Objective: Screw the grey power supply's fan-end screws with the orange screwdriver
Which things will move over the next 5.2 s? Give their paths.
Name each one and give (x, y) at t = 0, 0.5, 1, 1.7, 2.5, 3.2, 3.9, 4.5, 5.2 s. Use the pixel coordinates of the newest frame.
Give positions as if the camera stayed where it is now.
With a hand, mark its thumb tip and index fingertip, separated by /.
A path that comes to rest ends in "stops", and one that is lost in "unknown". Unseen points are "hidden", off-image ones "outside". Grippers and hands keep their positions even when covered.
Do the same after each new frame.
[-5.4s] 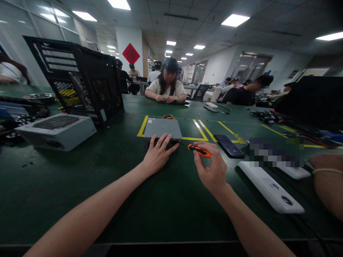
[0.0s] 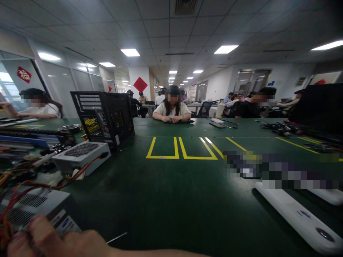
orange and black screwdriver: hidden hidden (220, 234) (201, 162) (203, 170) (202, 176) (206, 173) (209, 169) (203, 174)
grey power supply with coloured cables: hidden hidden (172, 205) (179, 162) (174, 159) stops

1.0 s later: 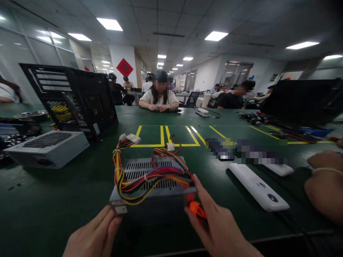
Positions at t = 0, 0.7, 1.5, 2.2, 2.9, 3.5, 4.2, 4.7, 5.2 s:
orange and black screwdriver: (196, 209) (184, 148) (186, 155) (184, 161) (188, 157) (191, 154) (185, 158) (181, 161) (180, 163)
grey power supply with coloured cables: (153, 189) (163, 149) (158, 146) stops
right hand: (191, 209)/(186, 180) (179, 152)/(179, 144) (177, 146)/(177, 146) (177, 147)/(179, 151) (184, 144)/(184, 147) (196, 138)/(189, 147) (191, 142)/(182, 154) (187, 145)/(177, 159) (184, 148)/(177, 162)

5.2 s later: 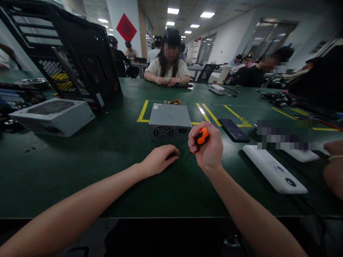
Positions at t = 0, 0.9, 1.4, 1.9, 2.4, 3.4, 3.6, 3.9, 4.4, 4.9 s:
orange and black screwdriver: (200, 138) (199, 143) (199, 143) (190, 144) (189, 162) (189, 168) (188, 166) (187, 165) (203, 140) (186, 144)
left hand: (177, 158)/(179, 157) (180, 162)/(179, 161) (178, 162)/(180, 160) (176, 159)/(177, 160) (159, 144)/(165, 144) (159, 138)/(162, 136) (159, 138)/(163, 137) (159, 138)/(163, 137) (162, 133)/(168, 129) (166, 132)/(171, 122)
right hand: (208, 121)/(197, 137) (209, 127)/(196, 145) (206, 126)/(195, 143) (192, 132)/(185, 142) (188, 164)/(189, 162) (184, 155)/(184, 159) (184, 154)/(183, 158) (184, 154)/(182, 155) (197, 143)/(204, 129) (184, 150)/(181, 147)

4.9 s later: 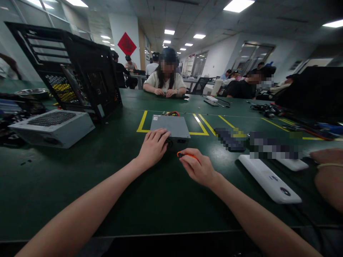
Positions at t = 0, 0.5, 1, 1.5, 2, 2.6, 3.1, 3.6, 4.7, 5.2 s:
orange and black screwdriver: (186, 156) (196, 154) (196, 157) (185, 161) (187, 161) (190, 163) (187, 159) (189, 159) (188, 155) (189, 155)
left hand: (167, 144)/(171, 134) (167, 144)/(172, 133) (167, 145)/(172, 134) (167, 145)/(172, 134) (169, 145)/(172, 134) (168, 144)/(168, 135) (166, 144)/(167, 133) (164, 145)/(167, 133) (166, 153)/(177, 145) (166, 153)/(177, 145)
right hand: (184, 162)/(181, 159) (196, 160)/(195, 157) (192, 164)/(187, 164) (183, 173)/(177, 172) (183, 169)/(179, 169) (185, 170)/(181, 170) (184, 169)/(180, 167) (185, 166)/(182, 165) (188, 164)/(184, 162) (188, 164)/(183, 161)

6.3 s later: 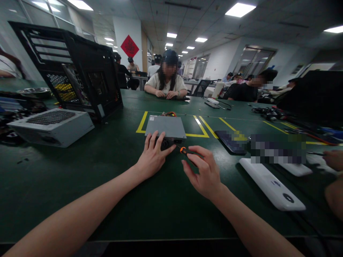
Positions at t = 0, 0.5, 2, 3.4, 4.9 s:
orange and black screwdriver: (189, 153) (192, 156) (191, 155) (189, 166) (202, 168)
left hand: (164, 154)/(176, 146) (165, 154)/(176, 146) (164, 155)/(175, 145) (162, 154)/(174, 145) (159, 157)/(161, 156)
right hand: (188, 163)/(186, 156) (189, 163)/(186, 158) (189, 162)/(189, 152) (183, 170)/(181, 168) (198, 171)/(193, 174)

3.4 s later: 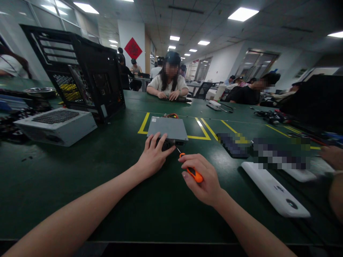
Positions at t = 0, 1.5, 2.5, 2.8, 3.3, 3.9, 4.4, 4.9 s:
orange and black screwdriver: (191, 168) (204, 171) (207, 177) (205, 176) (202, 186) (203, 172) (199, 183) (196, 189)
left hand: (164, 155)/(175, 147) (160, 158)/(162, 157) (172, 156)/(172, 151) (173, 157)/(173, 151) (171, 154)/(175, 151) (173, 157)/(176, 154) (174, 150)/(180, 152) (175, 152)/(176, 153)
right hand: (185, 173)/(183, 170) (200, 174)/(195, 176) (214, 175)/(201, 183) (209, 175)/(199, 184) (201, 191)/(195, 195) (198, 176)/(194, 179) (194, 188)/(190, 190) (190, 197)/(187, 198)

